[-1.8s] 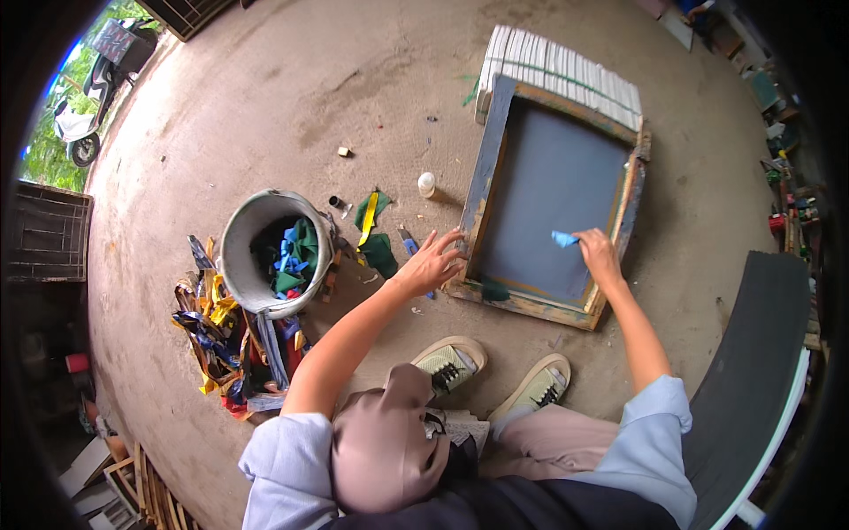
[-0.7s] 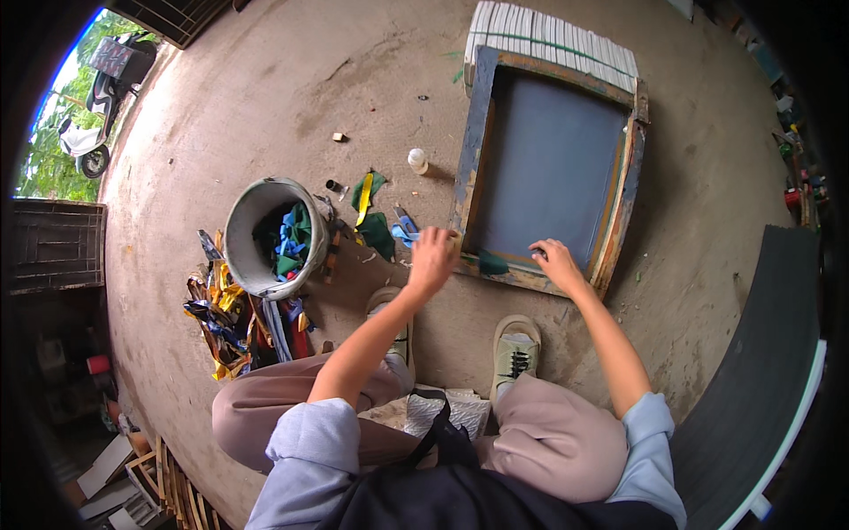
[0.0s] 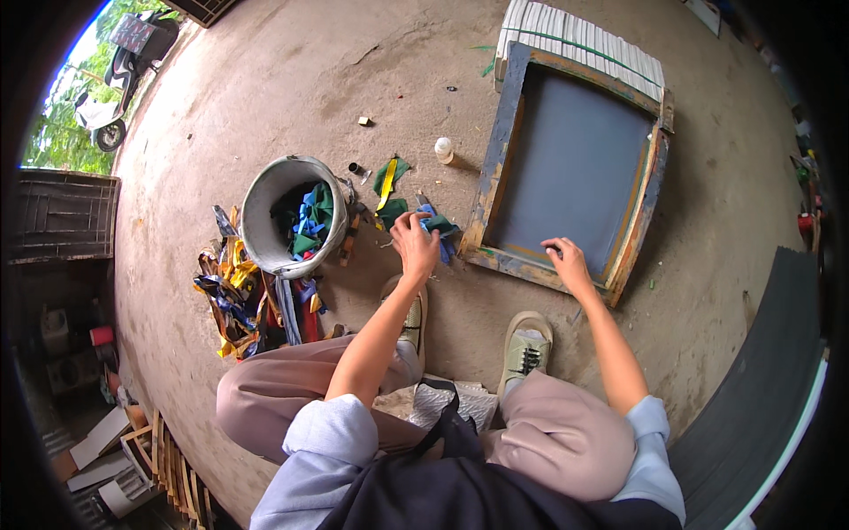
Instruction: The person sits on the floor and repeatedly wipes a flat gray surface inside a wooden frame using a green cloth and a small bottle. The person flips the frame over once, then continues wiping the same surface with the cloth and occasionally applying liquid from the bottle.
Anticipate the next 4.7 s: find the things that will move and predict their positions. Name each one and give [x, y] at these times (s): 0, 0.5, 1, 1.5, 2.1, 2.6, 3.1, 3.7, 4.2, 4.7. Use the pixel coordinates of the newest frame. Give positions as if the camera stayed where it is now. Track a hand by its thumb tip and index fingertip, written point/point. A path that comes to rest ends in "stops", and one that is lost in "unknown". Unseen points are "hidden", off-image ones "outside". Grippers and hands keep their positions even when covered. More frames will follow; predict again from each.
wooden screen frame with gray mesh: [573, 170] [567, 176] [568, 168] [600, 41] [593, 56] [602, 102] [619, 119] [643, 148] [576, 164] [575, 179]
left hand: [431, 231]/[423, 217] [499, 174]/[477, 148] [497, 150]/[476, 147] [418, 12]/[406, 21] [496, 61]/[455, 72] [596, 143]/[545, 105] [630, 186]/[644, 145] [486, 35]/[465, 43] [443, 73]/[437, 88] [478, 75]/[461, 85]
right hand: [548, 249]/[545, 244] [655, 229]/[660, 229] [652, 225]/[645, 226] [760, 183]/[740, 166] [664, 74]/[665, 56] [649, 84]/[611, 68] [680, 102]/[645, 116] [809, 274]/[771, 210] [751, 194]/[724, 168] [766, 204]/[760, 189]

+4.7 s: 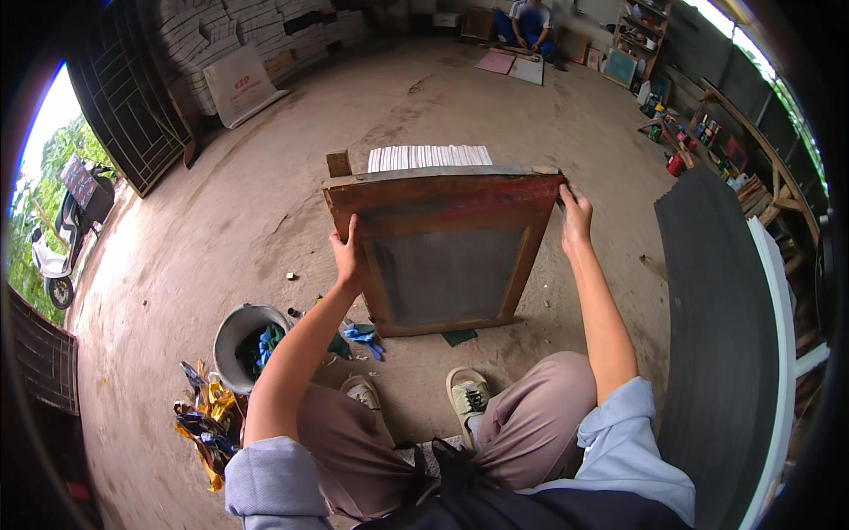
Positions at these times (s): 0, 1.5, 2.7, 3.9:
left hand: [355, 215]/[349, 226] [350, 204]/[335, 214] [346, 204]/[335, 192] [388, 268]/[360, 255]
right hand: [561, 182]/[559, 179] [516, 180]/[518, 161] [550, 193]/[555, 186] [486, 256]/[490, 243]

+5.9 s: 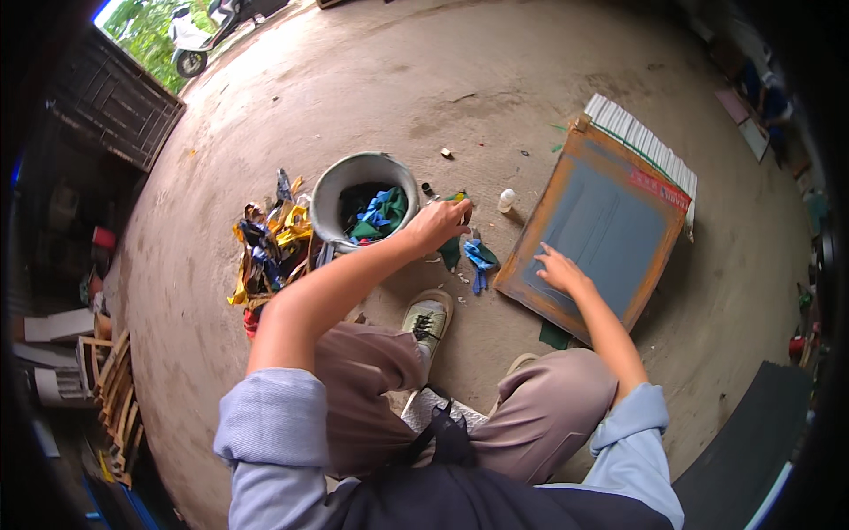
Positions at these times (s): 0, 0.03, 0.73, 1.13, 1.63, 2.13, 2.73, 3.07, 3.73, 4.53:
crumpled dark green cloth: [487, 253] [487, 253] [480, 252] [482, 248] [454, 231] hidden hidden hidden hidden hidden
green wiping cloth: hidden hidden hidden hidden hidden hidden [390, 205] [390, 205] [461, 192] [546, 237]
left hand: [469, 233]/[465, 215] [465, 232]/[460, 214] [463, 266]/[461, 249] [468, 266]/[468, 254] [463, 235]/[457, 220] [324, 285]/[308, 272] [372, 243]/[375, 229] [374, 239]/[373, 224] [459, 199]/[442, 189] [509, 211]/[505, 194]
right hand: [538, 274]/[534, 252] [540, 269]/[537, 251] [486, 263]/[485, 250] [485, 249]/[488, 242] [470, 225]/[473, 218] [432, 223]/[434, 221] [407, 225]/[406, 221] [406, 225]/[405, 221] [475, 183]/[478, 185] [552, 235]/[554, 232]

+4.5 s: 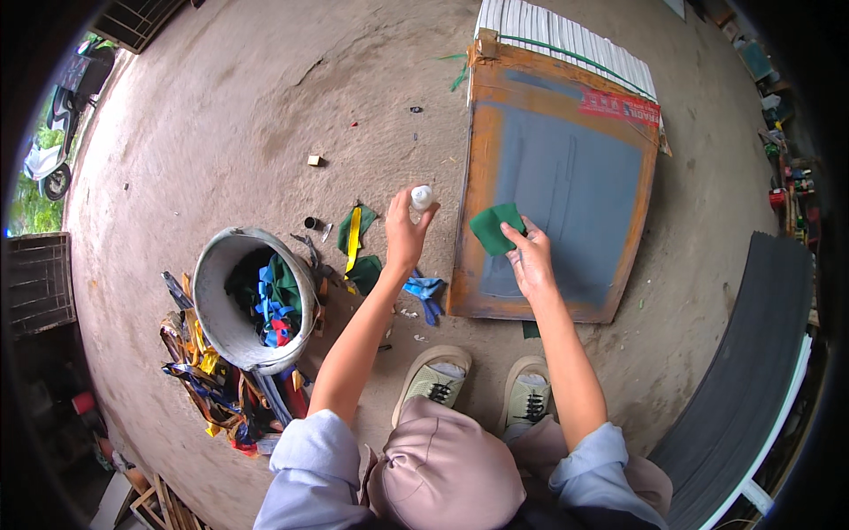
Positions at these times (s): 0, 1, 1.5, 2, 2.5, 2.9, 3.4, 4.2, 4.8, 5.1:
green wiping cloth: [496, 228] [531, 221] [576, 141] [514, 254] [505, 272] [512, 196] [545, 105] [506, 254] [510, 220] [535, 78]
small plastic bottle with white top: [422, 200] [508, 219] [420, 193] [414, 208] stops
left hand: [432, 206]/[419, 187] [510, 235]/[493, 215] [434, 197]/[425, 178] [449, 223]/[447, 195] [458, 212]/[448, 186] [461, 212]/[446, 188] [470, 188]/[454, 168] [470, 195]/[450, 170] stops
right hand: [502, 224]/[503, 213] [540, 211]/[528, 207] [581, 136]/[578, 127] [499, 297]/[492, 263] [489, 304]/[487, 270] [486, 231]/[496, 195] [507, 138]/[526, 103] [480, 293]/[484, 257] [480, 265]/[487, 226] [498, 117]/[514, 76]

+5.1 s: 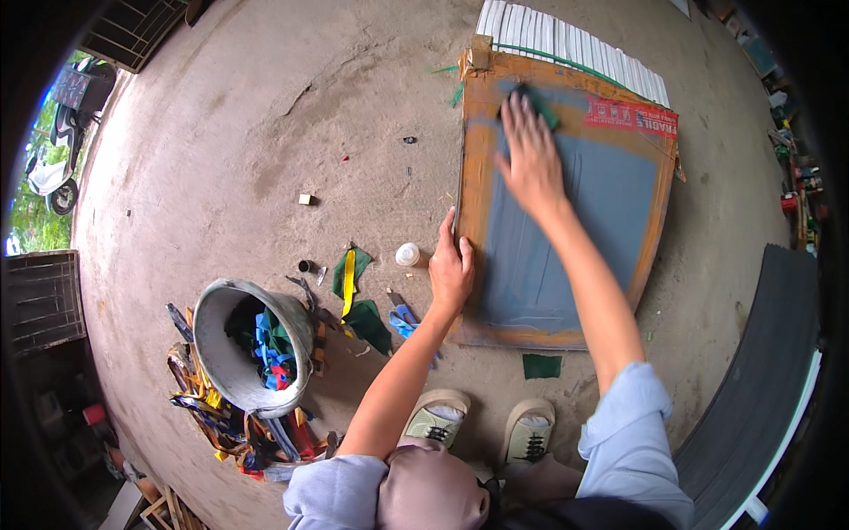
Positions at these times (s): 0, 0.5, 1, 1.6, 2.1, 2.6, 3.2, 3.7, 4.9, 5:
light blue cloth: [403, 321] [403, 321] [403, 321] [426, 334] [421, 316] [499, 323] [488, 309] [514, 145] [509, 109] [475, 192]
green wiping cloth: [529, 107] [475, 214] [472, 315] [495, 327] [534, 325] [568, 335] stops
left hand: [461, 238]/[448, 209] [440, 245]/[441, 212] [436, 246]/[445, 216] [425, 333]/[433, 308] [427, 318]/[414, 311] [497, 321]/[486, 303] [445, 294]/[453, 303] [437, 283]/[435, 278] [446, 284]/[443, 273] [437, 285]/[438, 273]
right hand: [491, 150]/[507, 103] [467, 251]/[457, 214] [461, 337]/[452, 312] [483, 346]/[479, 319] [495, 338]/[513, 308] [504, 308]/[502, 307] [512, 287]/[511, 276] [480, 182]/[492, 141] [486, 120]/[520, 83] [456, 224]/[464, 183]

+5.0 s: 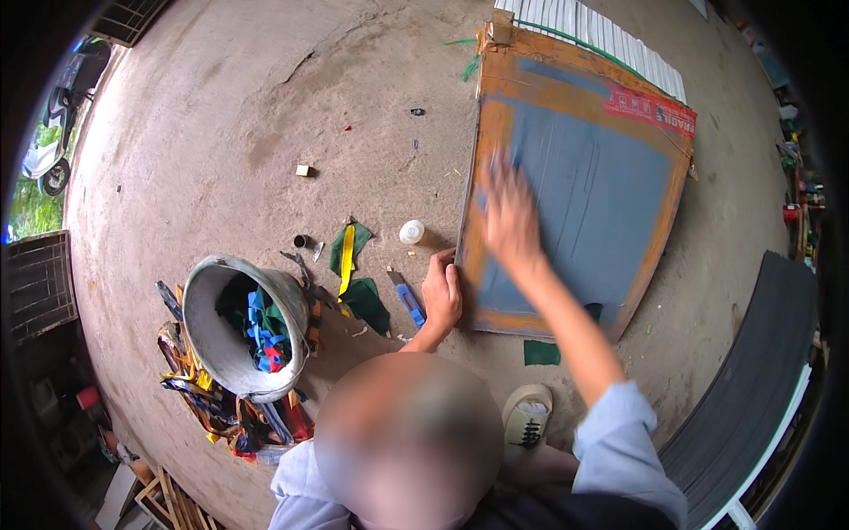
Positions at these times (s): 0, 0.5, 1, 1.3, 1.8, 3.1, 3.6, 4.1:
light blue cloth: [501, 170] [511, 104] [557, 300] [508, 241] [511, 125] [667, 154] [560, 259] [546, 343]
left hand: [450, 263]/[451, 251] [454, 264]/[461, 248] [461, 264]/[447, 230] [491, 225]/[490, 186] [495, 184]/[506, 145] [533, 213]/[553, 172] [511, 299]/[529, 245] [518, 317]/[510, 298]
right hand: [476, 202]/[490, 159] [486, 119]/[506, 78] [546, 300]/[576, 282] [499, 277]/[495, 248] [502, 141]/[506, 100] [650, 161]/[673, 142] [575, 262]/[569, 238] [612, 295]/[615, 281]

